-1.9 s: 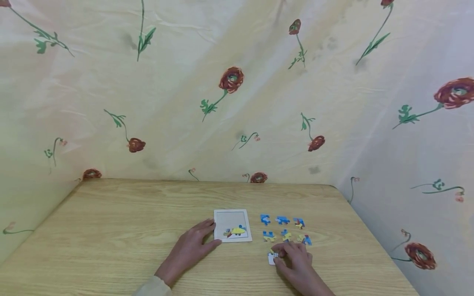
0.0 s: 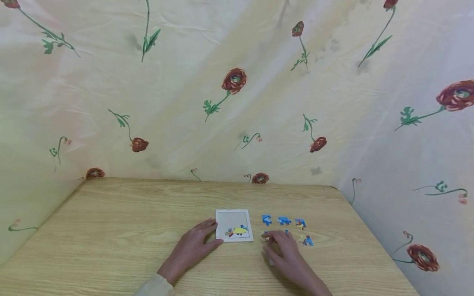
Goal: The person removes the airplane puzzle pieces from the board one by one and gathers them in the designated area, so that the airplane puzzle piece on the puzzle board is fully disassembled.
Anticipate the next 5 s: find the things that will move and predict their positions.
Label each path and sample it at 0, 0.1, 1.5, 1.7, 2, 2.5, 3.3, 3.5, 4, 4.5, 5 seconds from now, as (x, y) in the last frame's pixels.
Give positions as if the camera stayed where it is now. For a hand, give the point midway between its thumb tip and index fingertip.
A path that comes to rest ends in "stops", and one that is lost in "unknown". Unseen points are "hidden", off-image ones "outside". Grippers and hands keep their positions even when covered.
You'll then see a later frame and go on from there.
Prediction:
yellow, red and white puzzle edge piece: (233, 233) (233, 233) (233, 233) (233, 232) (233, 233) (233, 233) (233, 233) (233, 232) (233, 232) (234, 232) (244, 234)
right hand: (270, 243) (268, 242) (240, 234) (239, 233) (239, 234) (239, 234) (239, 233) (240, 232) (241, 233) (242, 232) (253, 234)

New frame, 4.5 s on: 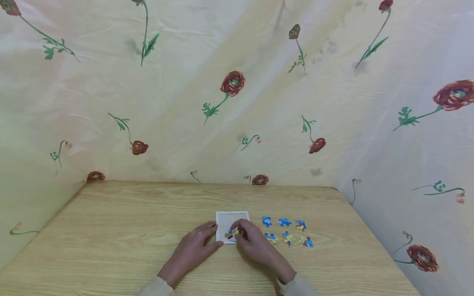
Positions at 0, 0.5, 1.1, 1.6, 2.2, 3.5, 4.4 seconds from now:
yellow, red and white puzzle edge piece: (233, 234) (243, 235) (261, 241) (273, 244) (287, 249) (294, 260) (295, 260)
right hand: (241, 233) (253, 235) (268, 239) (282, 242) (295, 246) (301, 258) (300, 260)

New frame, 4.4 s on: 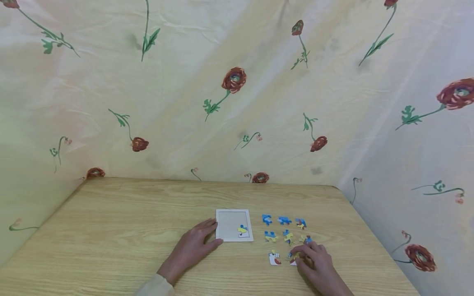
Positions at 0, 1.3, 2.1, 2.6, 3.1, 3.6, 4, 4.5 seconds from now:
right hand: (301, 258) (286, 244) (263, 236) (255, 234) (251, 231) stops

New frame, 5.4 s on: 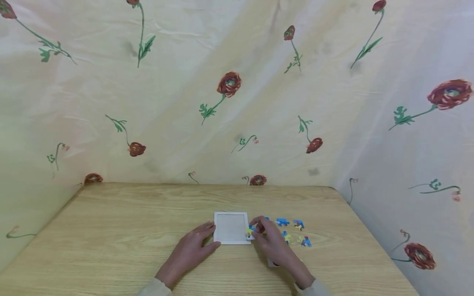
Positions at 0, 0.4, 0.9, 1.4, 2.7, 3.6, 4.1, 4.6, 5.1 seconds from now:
yellow, blue and white puzzle corner piece: (250, 234) (261, 236) (274, 240) (285, 243) (309, 256) stops
right hand: (259, 230) (269, 232) (282, 236) (293, 239) (319, 251) (317, 255) stops

